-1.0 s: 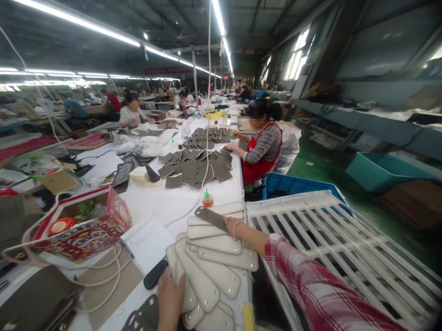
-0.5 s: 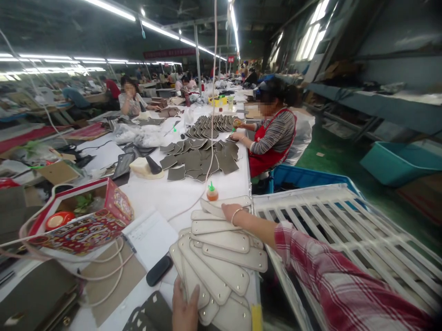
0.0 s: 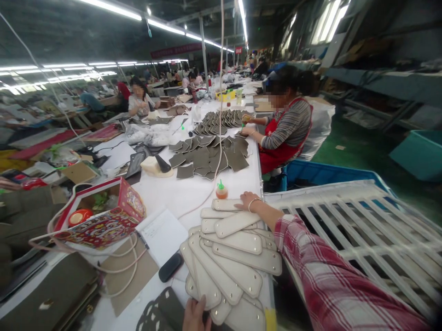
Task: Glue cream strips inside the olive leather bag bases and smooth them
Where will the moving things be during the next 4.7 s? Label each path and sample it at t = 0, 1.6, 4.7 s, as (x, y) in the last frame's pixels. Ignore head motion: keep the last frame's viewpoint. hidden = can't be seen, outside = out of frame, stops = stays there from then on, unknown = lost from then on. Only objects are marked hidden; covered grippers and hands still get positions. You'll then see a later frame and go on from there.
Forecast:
bunch of cream and olive leather strips: (222, 264) outside hidden

